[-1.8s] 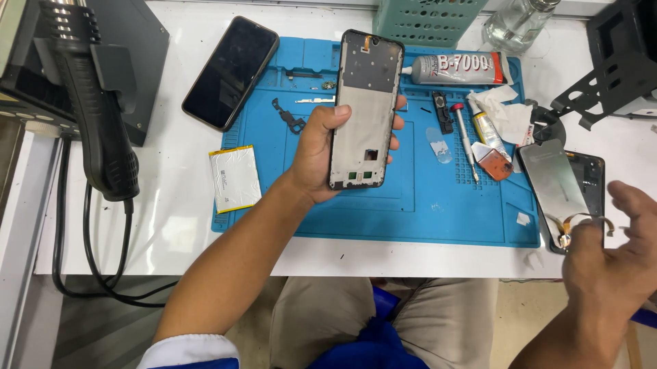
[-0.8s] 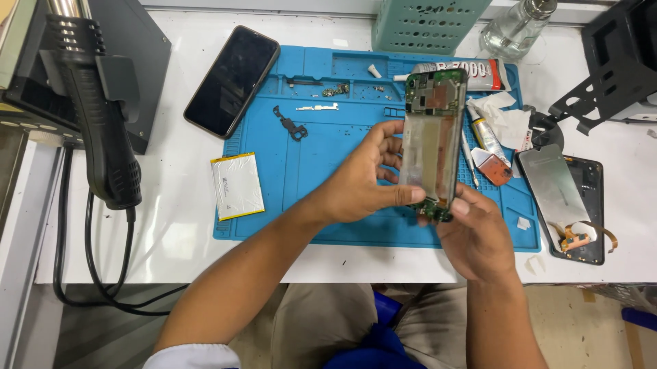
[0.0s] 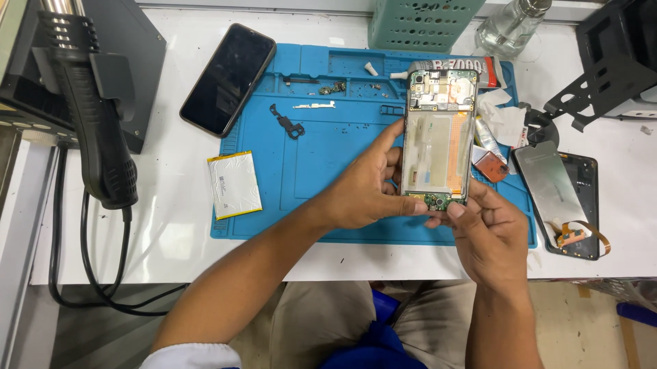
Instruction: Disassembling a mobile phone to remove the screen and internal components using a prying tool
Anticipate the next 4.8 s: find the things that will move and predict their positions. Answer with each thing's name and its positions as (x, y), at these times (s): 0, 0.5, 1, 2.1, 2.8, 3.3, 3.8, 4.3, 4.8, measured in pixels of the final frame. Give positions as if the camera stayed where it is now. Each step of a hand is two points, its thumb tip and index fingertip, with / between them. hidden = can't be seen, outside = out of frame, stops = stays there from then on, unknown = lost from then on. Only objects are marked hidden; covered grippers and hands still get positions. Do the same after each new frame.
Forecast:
opened phone midframe with circuit board: (440, 140) (442, 139) (432, 146) (397, 153) (417, 161) (410, 155) (401, 157) (379, 170) (356, 213)
metal tweezers: hidden hidden hidden hidden hidden hidden hidden (504, 223) (483, 253)
left hand: (428, 211)/(413, 116) (421, 199)/(432, 142) (409, 175)/(420, 144) (418, 183)/(400, 115) (433, 204)/(413, 127) (431, 203)/(409, 120) (421, 200)/(408, 125) (403, 216)/(393, 145) (380, 241)/(369, 176)
right hand: (455, 209)/(452, 177) (456, 210)/(453, 177) (438, 213)/(435, 179) (410, 224)/(419, 189) outside unknown

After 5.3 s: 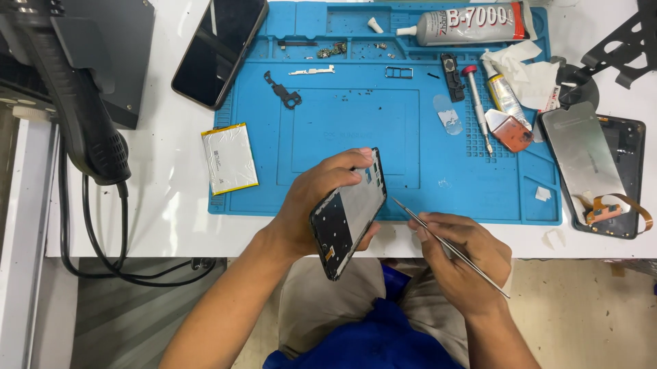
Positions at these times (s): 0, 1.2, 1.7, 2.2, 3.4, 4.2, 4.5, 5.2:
opened phone midframe with circuit board: (350, 210) (352, 208) (351, 210) (351, 210) (340, 190) (342, 193) (342, 193) (339, 183)
metal tweezers: (452, 248) (436, 252) (442, 251) (441, 253) (422, 250) (438, 255) (432, 253) (430, 252)
left hand: (379, 230)/(358, 180) (385, 225)/(358, 177) (383, 227)/(359, 179) (384, 226)/(358, 179) (374, 215)/(347, 154) (373, 217)/(349, 156) (374, 218)/(349, 156) (371, 212)/(345, 149)
right hand: (421, 226)/(432, 231) (410, 233)/(422, 234) (412, 228)/(414, 219) (413, 231)/(415, 225) (401, 228)/(404, 224) (407, 232)/(415, 229) (405, 229)/(411, 225) (405, 229)/(409, 225)

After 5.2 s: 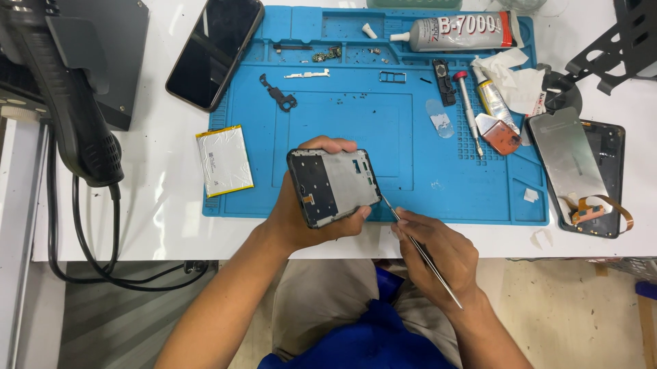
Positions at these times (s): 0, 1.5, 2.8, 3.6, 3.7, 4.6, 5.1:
metal tweezers: (423, 253) (406, 230) (409, 222) (405, 210) (417, 211) (412, 239) (422, 244)
right hand: (398, 230)/(402, 226) (393, 202)/(389, 206) (389, 199)/(385, 202) (388, 185)/(382, 188) (396, 189)/(392, 192) (387, 210)/(388, 213) (395, 217)/(396, 220)

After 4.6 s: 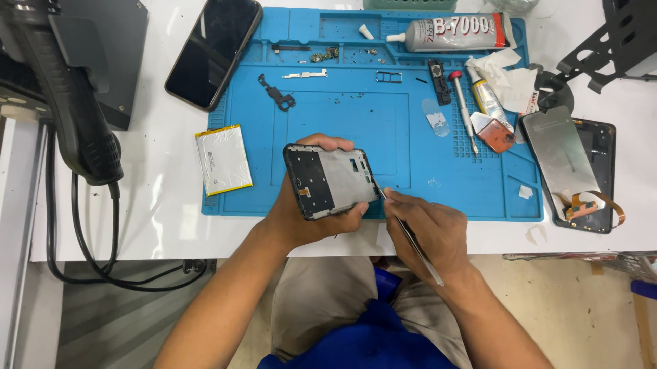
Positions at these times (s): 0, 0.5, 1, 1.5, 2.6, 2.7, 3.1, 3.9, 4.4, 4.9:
metal tweezers: (410, 235) (420, 239) (417, 236) (425, 234) (428, 230) (428, 230) (427, 228) (425, 234) (413, 235) (420, 236)
right hand: (385, 206)/(387, 210) (393, 213)/(394, 216) (392, 209)/(392, 214) (396, 209)/(397, 211) (394, 207)/(398, 206) (394, 206)/(399, 206) (393, 203)/(398, 202) (394, 208)/(399, 210) (391, 206)/(390, 210) (395, 210)/(396, 213)

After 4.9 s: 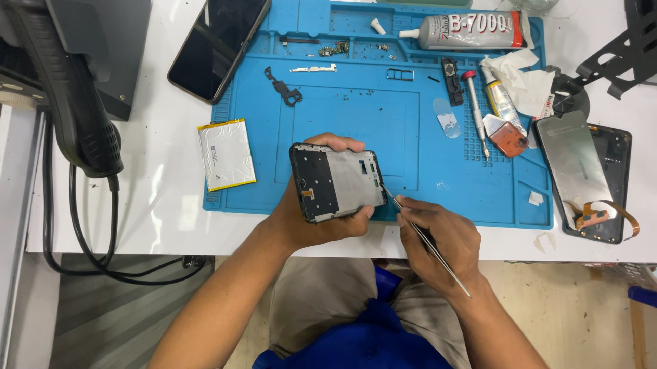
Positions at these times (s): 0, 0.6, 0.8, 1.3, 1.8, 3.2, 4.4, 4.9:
metal tweezers: (427, 242) (433, 238) (428, 238) (431, 235) (431, 225) (442, 227) (432, 226) (437, 238)
right hand: (401, 214)/(402, 217) (404, 207)/(408, 209) (400, 210)/(404, 211) (403, 208)/(407, 208) (406, 198)/(407, 198) (407, 197)/(414, 201) (401, 198)/(408, 204) (405, 206)/(411, 213)

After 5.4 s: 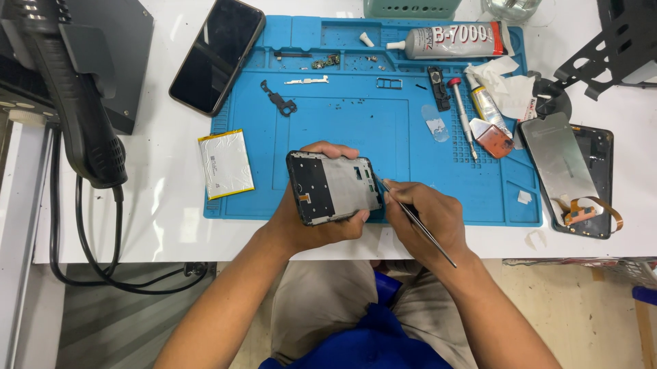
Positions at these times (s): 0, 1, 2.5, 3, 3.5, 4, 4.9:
opened phone midframe with circuit board: (334, 188) (319, 168) (315, 188) (300, 197) (302, 201) (309, 205) (330, 202)
metal tweezers: (416, 220) (415, 213) (500, 252) (500, 268) (514, 258) (430, 229) (372, 235)
left hand: (369, 212)/(341, 160) (352, 196)/(330, 149) (319, 234)/(341, 153) (295, 248)/(326, 165) (300, 253)/(330, 169) (312, 258)/(346, 176) (340, 254)/(358, 175)
right hand: (389, 198)/(392, 202) (385, 191)/(389, 196) (478, 241)/(458, 220) (462, 247)/(441, 234) (433, 236)/(418, 226) (393, 219)/(394, 226) (399, 236)/(396, 227)

